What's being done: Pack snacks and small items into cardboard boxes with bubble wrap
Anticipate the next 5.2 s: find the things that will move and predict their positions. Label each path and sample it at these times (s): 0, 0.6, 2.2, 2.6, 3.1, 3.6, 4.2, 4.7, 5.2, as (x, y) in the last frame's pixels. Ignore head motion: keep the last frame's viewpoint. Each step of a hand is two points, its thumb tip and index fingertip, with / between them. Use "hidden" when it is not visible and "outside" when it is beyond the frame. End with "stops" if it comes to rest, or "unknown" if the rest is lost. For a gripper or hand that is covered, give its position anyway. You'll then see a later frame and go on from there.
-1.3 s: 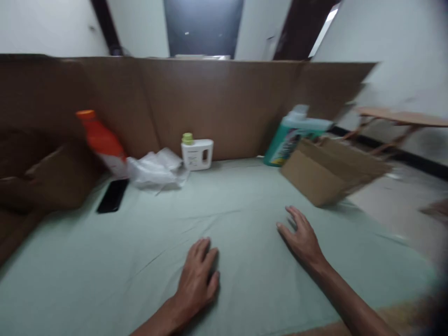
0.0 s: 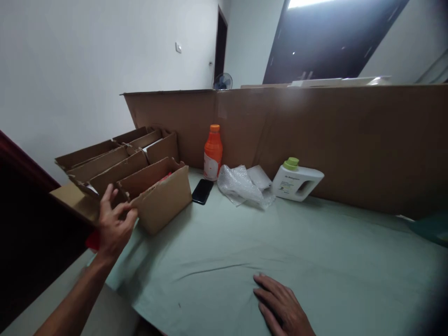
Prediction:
cardboard box with red snack packets: (158, 194) (132, 230) (255, 231) (252, 231) (261, 213) stops
large bubble wrap sheet: (242, 187) (242, 187) (372, 231) (353, 300) (359, 300) (351, 297) outside (274, 335) (278, 330)
left hand: (136, 207)/(136, 209) (129, 259)/(120, 250) (221, 250)/(215, 237) (219, 245)/(214, 231) (228, 232)/(222, 217) (231, 279)/(233, 261) outside (231, 313)/(230, 319) (231, 299)/(230, 283)
right hand: (263, 304)/(252, 292) (181, 245)/(179, 218) (418, 289)/(424, 293) (340, 310)/(322, 282) (304, 256)/(296, 239) (317, 316)/(308, 293) outside outside outside/(333, 333)

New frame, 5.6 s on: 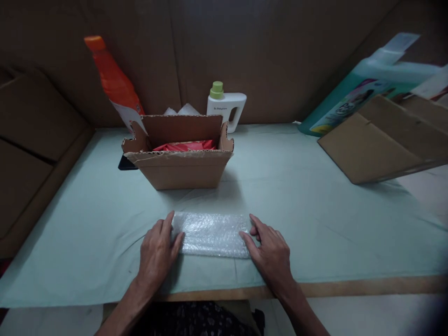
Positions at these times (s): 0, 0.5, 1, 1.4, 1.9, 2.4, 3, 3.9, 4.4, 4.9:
cardboard box with red snack packets: (180, 155) (180, 155) (186, 156) (188, 144) stops
large bubble wrap sheet: (211, 234) (206, 234) (212, 235) (212, 235) (214, 235) (208, 247) (197, 242) (192, 232) (191, 231) (194, 238)
left hand: (179, 231)/(173, 214) (188, 242)/(193, 232) (162, 189)/(151, 171) (168, 187)/(154, 165) (182, 237)/(191, 227) (169, 230)/(178, 217) (165, 278)/(188, 254) (180, 253)/(180, 233) (182, 259)/(180, 235) (177, 245)/(181, 228)
right hand: (247, 231)/(248, 216) (226, 246)/(216, 236) (217, 184)/(218, 170) (224, 168)/(225, 156) (240, 228)/(233, 216) (233, 246)/(226, 227) (211, 271)/(204, 257) (204, 244)/(201, 223) (204, 255)/(190, 249) (203, 245)/(196, 225)

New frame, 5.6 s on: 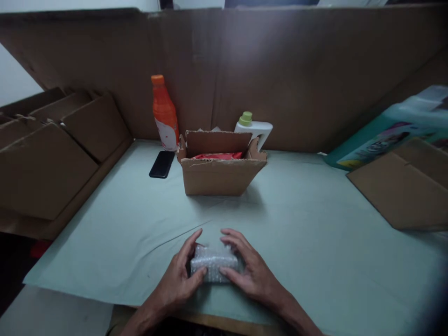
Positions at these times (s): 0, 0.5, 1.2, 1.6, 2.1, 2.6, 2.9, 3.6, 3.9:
large bubble wrap sheet: (213, 262) (235, 245) (264, 157) (201, 158) (201, 163) (197, 163) stops
left hand: (201, 266)/(198, 231) (212, 228)/(211, 194) (194, 185)/(205, 182) (195, 187)/(204, 183) (194, 184)/(205, 182) (195, 185)/(204, 182) (195, 186)/(205, 183) (193, 186)/(201, 173) (183, 192)/(173, 168)
right hand: (225, 269)/(222, 240) (241, 249)/(239, 240) (270, 158)/(272, 154) (205, 152)/(207, 152) (195, 161)/(201, 153) (190, 161)/(191, 161) (194, 165)/(194, 166) (195, 163)/(192, 162) (273, 171)/(271, 166)

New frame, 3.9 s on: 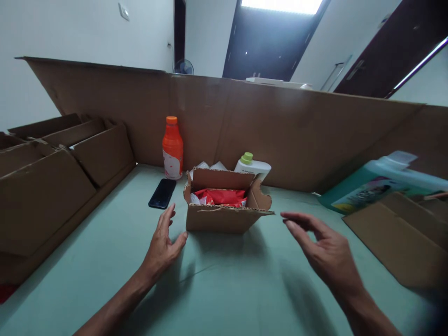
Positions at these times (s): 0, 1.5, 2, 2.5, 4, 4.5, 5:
cardboard box with red snack packets: (224, 203) (283, 289) (378, 331) outside hidden hidden hidden
cardboard box with tissue packs: (43, 196) (43, 196) (43, 196) (43, 196) (43, 196) (11, 196) (25, 207)
left hand: (184, 230)/(175, 203) (250, 325)/(230, 274) (319, 314)/(301, 273) (277, 312)/(274, 293) unknown
right hand: (277, 220)/(274, 212) outside/(354, 327) unknown

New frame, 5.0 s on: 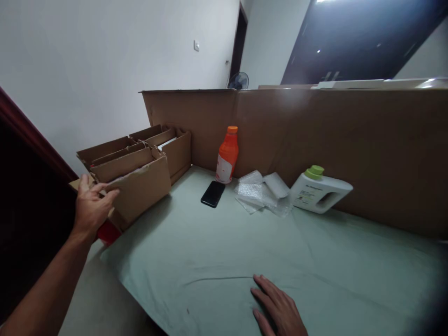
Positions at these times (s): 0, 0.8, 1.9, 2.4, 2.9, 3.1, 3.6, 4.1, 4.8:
cardboard box with tissue packs: (134, 185) (213, 268) hidden (257, 240) (239, 233) (236, 232) (255, 238) (279, 233) (283, 224)
small bubble wrap sheet: (280, 201) (280, 201) (294, 195) (420, 327) (424, 327) (417, 321) outside (442, 334) (419, 324)
left hand: (117, 189)/(114, 188) (189, 284)/(187, 273) unknown
right hand: (257, 308)/(251, 289) outside/(258, 282) (299, 201)/(297, 194) outside (363, 294)/(358, 273) (356, 281)/(346, 265) outside/(443, 329) (310, 276)/(305, 258) (391, 319)/(376, 299)

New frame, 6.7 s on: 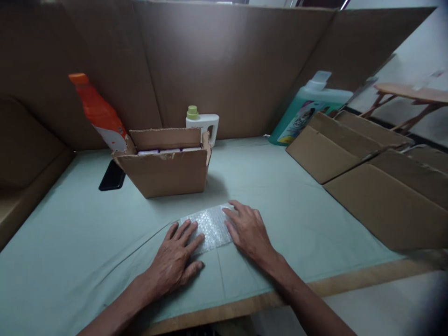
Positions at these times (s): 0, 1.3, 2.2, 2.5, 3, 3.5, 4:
cardboard box with tissue packs: (168, 164) (168, 164) (170, 196) (167, 177) (168, 182) stops
small bubble wrap sheet: (208, 229) (177, 237) (178, 247) (178, 247) (176, 252) (180, 262) (169, 240)
left hand: (199, 263)/(203, 237) (168, 254)/(176, 233) (141, 240)/(130, 216) (139, 219)/(127, 196) (148, 256)/(147, 249) (148, 261)/(141, 234) (123, 258)/(106, 242)
right hand: (232, 219)/(225, 208) (198, 244)/(190, 226) (203, 218)/(202, 206) (204, 205)/(204, 190) (200, 237)/(201, 234) (208, 245)/(200, 243) (219, 234)/(206, 236)

